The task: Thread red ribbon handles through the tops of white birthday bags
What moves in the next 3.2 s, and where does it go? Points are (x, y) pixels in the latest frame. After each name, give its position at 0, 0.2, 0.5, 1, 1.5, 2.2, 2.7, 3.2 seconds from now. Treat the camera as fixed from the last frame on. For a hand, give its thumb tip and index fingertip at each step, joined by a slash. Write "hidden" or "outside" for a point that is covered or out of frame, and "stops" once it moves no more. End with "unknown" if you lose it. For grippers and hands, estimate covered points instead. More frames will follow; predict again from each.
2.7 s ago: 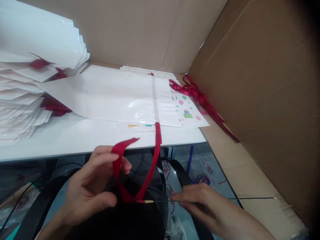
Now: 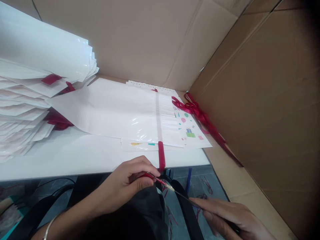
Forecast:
white plastic gift bag: (125, 115) (125, 115) (125, 110) (123, 109) (122, 108) (124, 112) (127, 113) (129, 114)
red ribbon handle: (162, 160) (163, 165) (162, 176) (161, 160) (161, 157) (165, 158) (175, 169) (175, 170)
thin metal threading needle: hidden (187, 184) (183, 162) (170, 160) (168, 150) (173, 158) (176, 162) (177, 163)
left hand: (155, 179)/(160, 180) (160, 161)/(163, 169) (173, 141)/(161, 148) (162, 150)/(164, 135) (163, 150)/(166, 134) (160, 161)/(160, 156) (173, 165)/(174, 162) (173, 158)/(172, 163)

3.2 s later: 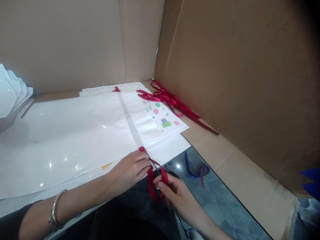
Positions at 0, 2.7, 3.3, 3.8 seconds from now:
white plastic gift bag: (78, 141) (99, 146) (107, 138) (107, 143)
red ribbon handle: (156, 179) (124, 97) (124, 95) (125, 94)
right hand: (156, 180)/(154, 185) (122, 97)/(125, 100) (124, 93)/(125, 96) (124, 93)/(125, 95)

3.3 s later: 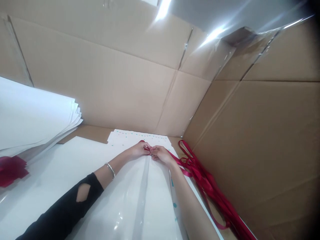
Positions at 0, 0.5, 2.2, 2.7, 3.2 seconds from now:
white plastic gift bag: (107, 200) (103, 211) outside outside outside
red ribbon handle: (149, 150) (151, 150) (146, 154) outside outside
left hand: (151, 152)/(151, 151) (153, 152)/(150, 155) (146, 159)/(151, 157) (138, 146)/(136, 146) (134, 148)/(133, 147)
right hand: (150, 149)/(150, 151) (150, 148)/(150, 151) (151, 127)/(148, 129) (142, 213)/(146, 193) outside

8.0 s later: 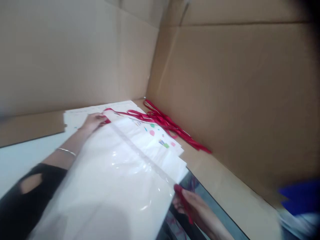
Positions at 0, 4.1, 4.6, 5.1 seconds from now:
white plastic gift bag: (102, 187) (112, 189) (111, 186) (111, 185)
red ribbon handle: (182, 199) (188, 218) (186, 218) (186, 214)
right hand: (184, 192)/(176, 201) (187, 213)/(181, 209) (186, 191)/(185, 199) (185, 189)/(187, 198)

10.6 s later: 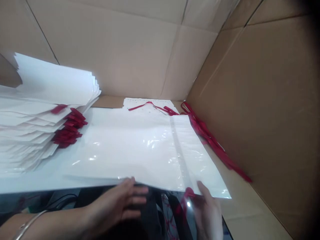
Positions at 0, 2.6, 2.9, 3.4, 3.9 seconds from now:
white plastic gift bag: (145, 150) (29, 84) stops
red ribbon handle: (186, 198) outside stops
thin metal threading needle: hidden (153, 110) (157, 117) (152, 115) (160, 113)
white bag with birthday cake print: hidden (130, 138) (133, 141) (136, 148) (144, 143)
long red satin ribbon: (149, 103) (149, 103) (149, 103) (139, 110) (154, 112)
left hand: (133, 176)/(144, 186) (106, 115)/(108, 109) (124, 139)/(132, 125) (135, 119)/(137, 116) (136, 123)/(138, 118)
right hand: (200, 181)/(200, 177) (135, 143)/(133, 142) (157, 118)/(157, 117) (146, 113)/(148, 113) (163, 117)/(164, 117)

